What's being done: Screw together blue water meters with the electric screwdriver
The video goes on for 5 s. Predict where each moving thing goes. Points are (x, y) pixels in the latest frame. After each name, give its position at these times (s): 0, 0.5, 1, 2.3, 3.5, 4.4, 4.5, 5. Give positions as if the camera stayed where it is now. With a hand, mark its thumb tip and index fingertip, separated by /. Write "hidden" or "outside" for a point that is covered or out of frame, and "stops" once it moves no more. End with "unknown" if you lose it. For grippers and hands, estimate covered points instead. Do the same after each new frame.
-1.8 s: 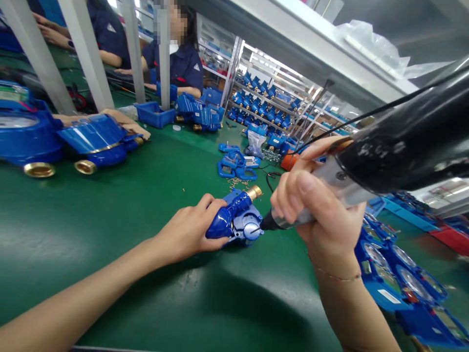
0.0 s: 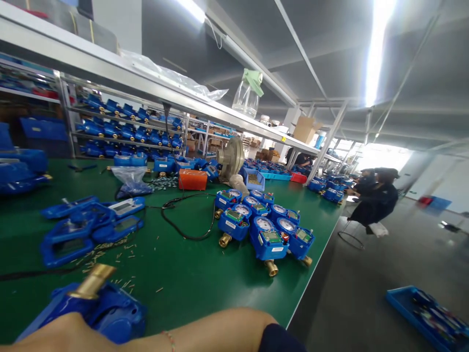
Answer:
black and silver electric screwdriver: hidden hidden outside (191, 242) stops
blue display cover frame: hidden hidden hidden hidden (70, 317) (92, 318) stops

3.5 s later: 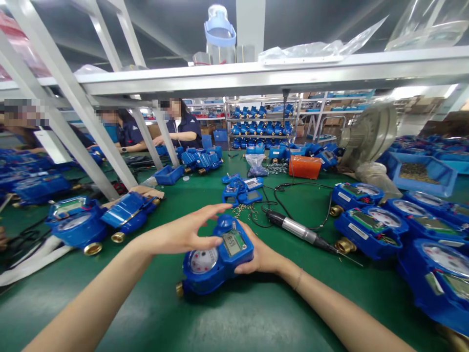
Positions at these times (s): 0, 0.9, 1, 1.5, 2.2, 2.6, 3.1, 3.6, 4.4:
blue water meter: (216, 258) (217, 267) (218, 267) (217, 268) (217, 267) (219, 262) (216, 260) (216, 261) (213, 268)
black and silver electric screwdriver: (302, 232) (302, 232) (302, 232) (302, 232) (302, 232) (302, 232) (302, 232) (302, 232) (289, 226)
blue display cover frame: (234, 242) (245, 248) (245, 248) (246, 250) (246, 248) (245, 220) (207, 219) (207, 209) (207, 194)
left hand: (223, 241)/(233, 208) (247, 268)/(253, 236) (247, 268)/(249, 238) (248, 270)/(252, 239) (250, 266)/(252, 244) (248, 234)/(248, 215) (220, 211)/(217, 207) (222, 211)/(224, 211) (210, 233)/(219, 227)
right hand: (235, 275)/(233, 219) (236, 269)/(235, 228) (236, 270)/(235, 227) (237, 272)/(236, 229) (234, 274)/(237, 227) (233, 275)/(240, 223) (232, 286)/(238, 224) (236, 285)/(236, 223) (288, 229)/(290, 223)

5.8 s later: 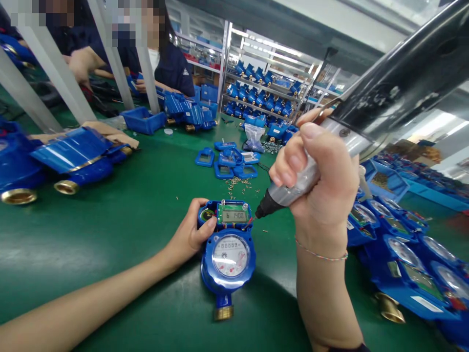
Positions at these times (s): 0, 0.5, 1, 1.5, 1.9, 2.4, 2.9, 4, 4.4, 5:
blue water meter: (226, 247) (227, 248) (245, 282) (245, 276) (246, 278) (246, 283) (209, 224) (198, 206) (193, 200) (163, 184)
black and silver electric screwdriver: (341, 139) (337, 135) (352, 172) (288, 146) (290, 149) (329, 141) (282, 196) (286, 210) stops
left hand: (216, 216)/(211, 207) (217, 217)/(210, 208) (233, 251)/(225, 231) (233, 257)/(226, 234) (234, 257)/(226, 234) (234, 256)/(226, 233) (201, 194)/(197, 188) (209, 193)/(202, 170) (187, 203)/(177, 182) (133, 173)/(145, 170)
right hand: (298, 124)/(308, 125) (285, 130)/(302, 147) unknown

